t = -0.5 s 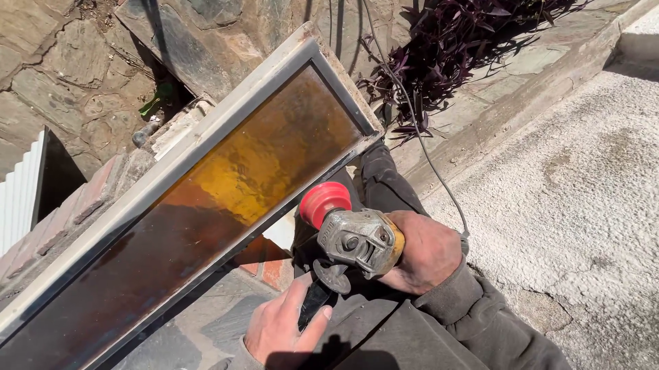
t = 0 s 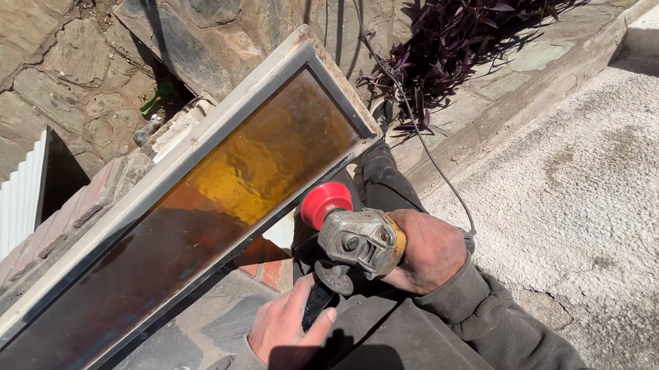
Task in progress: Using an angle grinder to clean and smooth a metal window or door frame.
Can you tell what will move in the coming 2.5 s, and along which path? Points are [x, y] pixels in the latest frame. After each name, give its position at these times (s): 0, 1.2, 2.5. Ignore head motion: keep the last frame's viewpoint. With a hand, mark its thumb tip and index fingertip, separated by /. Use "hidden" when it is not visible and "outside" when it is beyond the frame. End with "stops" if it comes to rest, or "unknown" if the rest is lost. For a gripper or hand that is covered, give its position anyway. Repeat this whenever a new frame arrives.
left hand: [329, 313]/[313, 279] [332, 297]/[312, 269] [330, 291]/[307, 271]

